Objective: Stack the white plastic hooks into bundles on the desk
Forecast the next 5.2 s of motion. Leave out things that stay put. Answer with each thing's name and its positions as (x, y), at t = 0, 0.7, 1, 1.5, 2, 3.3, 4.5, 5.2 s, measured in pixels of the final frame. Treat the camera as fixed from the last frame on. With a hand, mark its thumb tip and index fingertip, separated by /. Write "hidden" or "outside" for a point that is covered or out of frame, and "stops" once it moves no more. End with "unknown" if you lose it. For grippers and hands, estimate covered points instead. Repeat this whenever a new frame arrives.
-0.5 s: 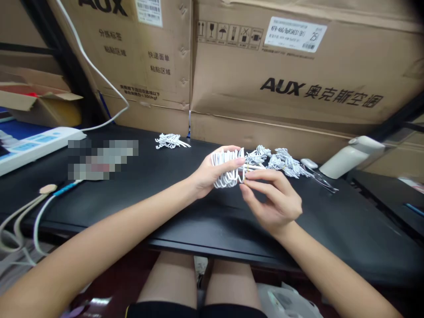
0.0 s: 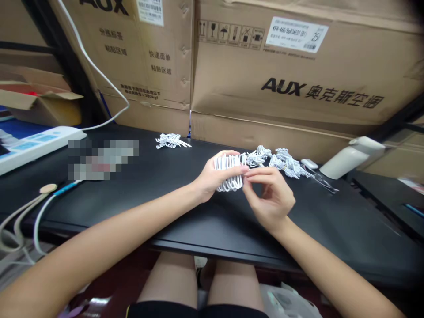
bundle of white plastic hooks: (231, 171) (223, 164) (225, 166) (232, 172) (232, 173) (218, 160) (222, 168) (222, 169)
yellow rubber band: (242, 173) (236, 172) (235, 172) (242, 173) hidden (231, 171) (234, 168) hidden
left hand: (249, 169)/(239, 156) (236, 153)/(228, 149) (238, 154)/(230, 149) (245, 162)/(239, 155) (247, 163)/(241, 156) (226, 143)/(219, 145) (232, 154)/(224, 153) (233, 156)/(226, 156)
right hand: (246, 182)/(246, 184) (236, 192)/(237, 190) (241, 191)/(240, 188) (246, 177)/(252, 168) (240, 181)/(250, 169) (237, 181)/(234, 175) (245, 177)/(237, 175) (237, 184)/(227, 183)

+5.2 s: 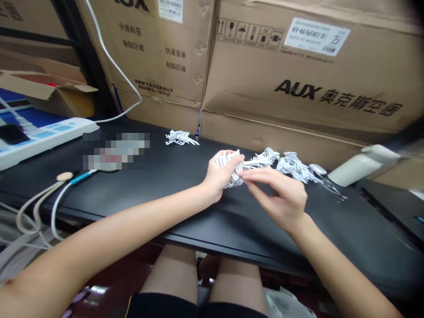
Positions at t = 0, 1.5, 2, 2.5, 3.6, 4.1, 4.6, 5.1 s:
bundle of white plastic hooks: (232, 168) (233, 168) (241, 173) (245, 173) (245, 177) (252, 187) (255, 188) (261, 190)
yellow rubber band: hidden (246, 170) (267, 170) (273, 175) (302, 178) (274, 177) (273, 185) (290, 176)
left hand: (245, 155)/(237, 155) (248, 154)/(240, 156) (256, 163)/(253, 162) (255, 160)/(261, 148) (255, 172)/(265, 160) (269, 191)/(269, 170) (275, 206)/(270, 196) (275, 213)/(280, 197)
right hand: (249, 184)/(241, 182) (252, 182)/(252, 179) (272, 173)/(277, 168) (278, 173)/(275, 154) (337, 164)/(305, 135) (307, 166)/(286, 159) (307, 167)/(283, 162) (292, 165)/(303, 154)

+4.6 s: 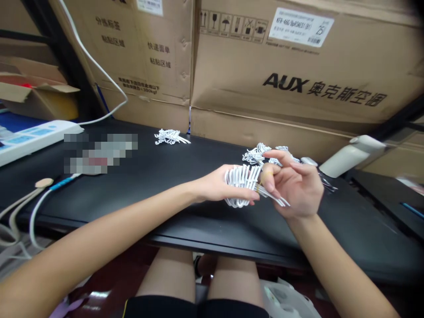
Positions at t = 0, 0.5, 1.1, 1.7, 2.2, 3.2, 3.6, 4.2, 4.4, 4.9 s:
bundle of white plastic hooks: (243, 185) (248, 186) (247, 188) (245, 188) (244, 188) (245, 186) (238, 176) (231, 176) (231, 176) (231, 172)
yellow rubber band: (260, 180) (277, 171) (243, 174) hidden hidden hidden hidden hidden hidden hidden
left hand: (262, 201)/(259, 192) (262, 208)/(267, 192) (250, 209)/(249, 197) (250, 210)/(242, 183) (253, 211)/(244, 180) (249, 202)/(246, 176) (251, 180)/(242, 174) (242, 166)/(239, 171) (244, 170)/(240, 172) (240, 163)/(238, 167)
right hand: (292, 160)/(269, 156) (279, 159)/(289, 147) (236, 190)/(240, 176) (234, 191)/(234, 183) (238, 194)/(233, 185) (240, 188)/(236, 177) (259, 163)/(255, 163) (244, 176)/(241, 175) stops

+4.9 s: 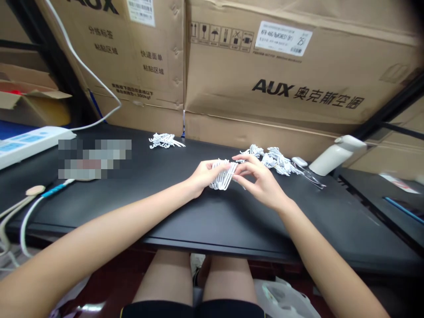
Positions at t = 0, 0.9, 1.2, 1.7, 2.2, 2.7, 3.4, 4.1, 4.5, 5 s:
bundle of white plastic hooks: (224, 174) (218, 184) (226, 174) (232, 170) (229, 170) (229, 173) (229, 173) (242, 167) stops
yellow rubber band: hidden (222, 187) (227, 166) (228, 167) (225, 167) (223, 166) (222, 167) (236, 164) (236, 166) (236, 169)
left hand: (232, 165)/(230, 169) (229, 155)/(232, 179) (229, 162)/(231, 169) (237, 186)/(241, 171) (240, 176)/(239, 170) (236, 176)/(241, 170) (239, 177)/(237, 168) (236, 169)/(236, 165) (235, 166)/(233, 170) (236, 167)/(228, 177)
right hand: (236, 178)/(234, 178) (224, 191)/(227, 172) (231, 175)/(233, 162) (239, 170)/(239, 168) (233, 175)/(232, 175) (246, 161)/(242, 160) (238, 167)/(235, 166) (251, 157)/(250, 158) stops

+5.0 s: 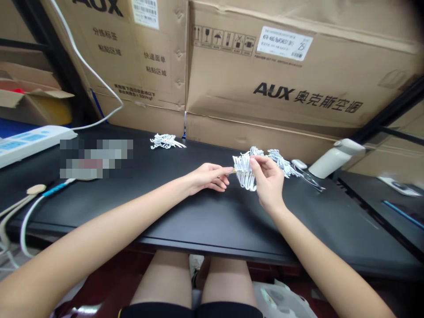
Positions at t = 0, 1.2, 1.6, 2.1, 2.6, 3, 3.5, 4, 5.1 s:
right hand: (252, 161)/(251, 160) (251, 161)/(249, 160) (240, 169)/(240, 156) (238, 172)/(241, 155) (237, 173)/(241, 155) (237, 174)/(240, 156) (237, 173)/(241, 156) (235, 173)/(239, 157) (233, 175)/(236, 163)

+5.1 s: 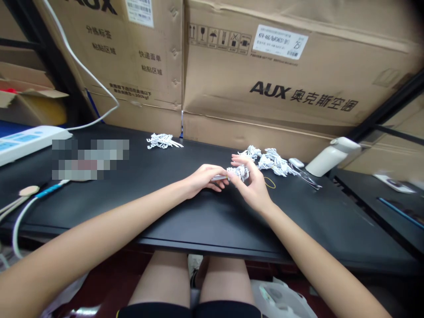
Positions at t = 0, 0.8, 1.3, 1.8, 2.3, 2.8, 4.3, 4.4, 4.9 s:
left hand: (230, 173)/(230, 180) (227, 169)/(227, 173) (228, 168)/(229, 173) (227, 161)/(229, 171) (229, 161)/(232, 170) (229, 164)/(233, 174) (230, 164)/(231, 173) (230, 165)/(228, 174) (234, 171)/(223, 180)
right hand: (229, 174)/(232, 162) (227, 175)/(235, 159) (229, 176)/(237, 157) (230, 177)/(236, 156) (231, 177)/(237, 155) (229, 180)/(239, 155) (245, 163)/(242, 154) (242, 164)/(239, 157) (233, 173)/(229, 169)

